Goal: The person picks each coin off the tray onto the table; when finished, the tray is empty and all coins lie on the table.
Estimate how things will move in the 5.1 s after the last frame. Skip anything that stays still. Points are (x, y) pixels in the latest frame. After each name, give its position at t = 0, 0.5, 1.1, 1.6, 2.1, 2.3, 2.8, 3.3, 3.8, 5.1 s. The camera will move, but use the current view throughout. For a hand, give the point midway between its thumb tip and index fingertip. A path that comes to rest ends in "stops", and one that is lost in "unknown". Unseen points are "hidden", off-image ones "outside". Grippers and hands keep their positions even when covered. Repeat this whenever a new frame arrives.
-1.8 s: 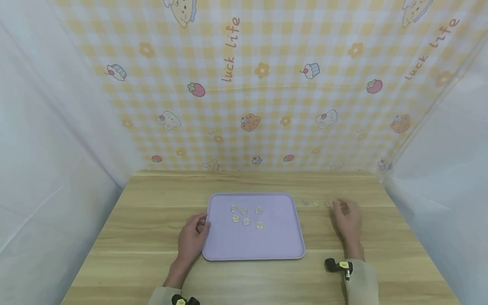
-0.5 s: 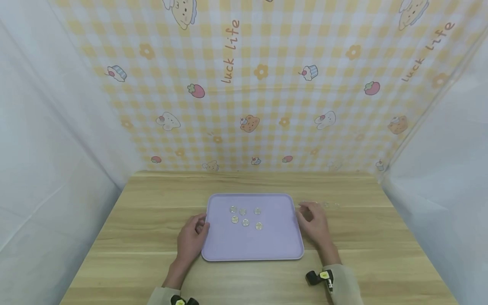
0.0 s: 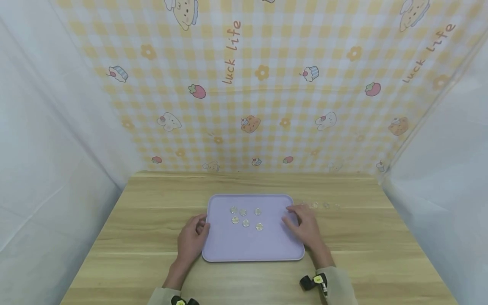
small metal coin: (259, 226) (259, 226) (259, 226) (259, 227) (260, 227) (260, 228) (260, 226) (260, 225) (263, 222) (306, 204)
right hand: (283, 216) (267, 222) (255, 231) (256, 230) (256, 230) (254, 230) (254, 230) (254, 228) (258, 224) (304, 205)

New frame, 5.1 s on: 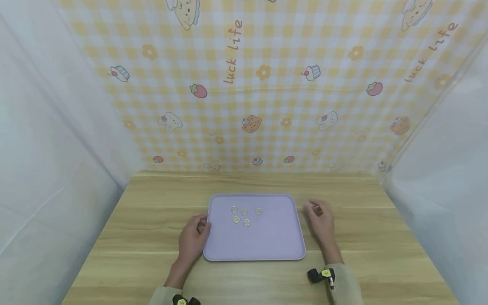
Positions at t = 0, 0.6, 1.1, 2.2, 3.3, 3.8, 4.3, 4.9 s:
small metal coin: (307, 204) (332, 205) (346, 204) stops
right hand: (306, 204) (330, 203) (348, 203) (349, 207) (351, 205) (353, 204) (337, 203) (310, 205)

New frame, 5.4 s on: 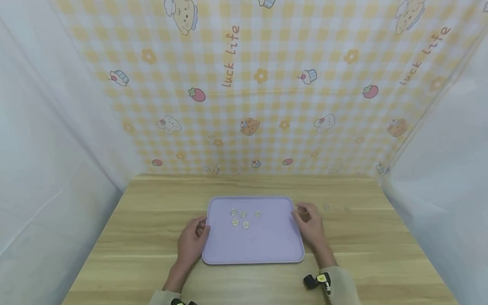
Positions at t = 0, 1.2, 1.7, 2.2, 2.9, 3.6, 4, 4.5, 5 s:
right hand: (293, 211) (266, 212) (252, 215) (254, 216) stops

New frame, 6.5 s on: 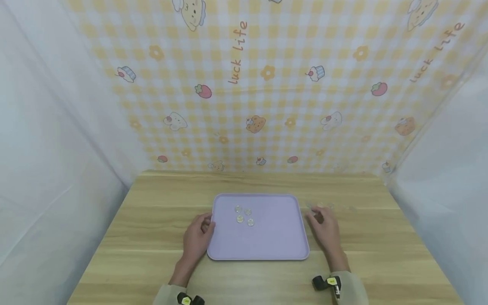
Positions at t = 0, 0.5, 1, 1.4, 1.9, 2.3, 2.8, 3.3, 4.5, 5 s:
right hand: (307, 213) (305, 216) (305, 217) (307, 215) (308, 214) (308, 214) (292, 216) (277, 217) (243, 225) (247, 225)

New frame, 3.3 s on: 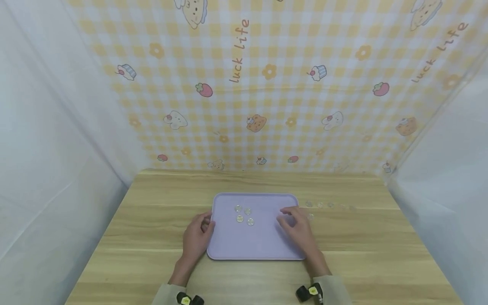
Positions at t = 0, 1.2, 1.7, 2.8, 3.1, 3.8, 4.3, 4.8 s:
right hand: (277, 217) (244, 225) (247, 225) (251, 226) (251, 227) (252, 230) (251, 228) (245, 226)

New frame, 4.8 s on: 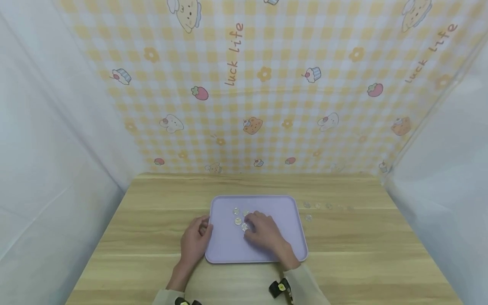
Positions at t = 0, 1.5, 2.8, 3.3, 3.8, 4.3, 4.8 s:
small metal coin: (245, 226) (247, 228) (246, 228) (246, 225) (253, 220) (277, 209) (300, 210)
right hand: (243, 229) (245, 232) (239, 232) (240, 229) (247, 222) (272, 211) (297, 210)

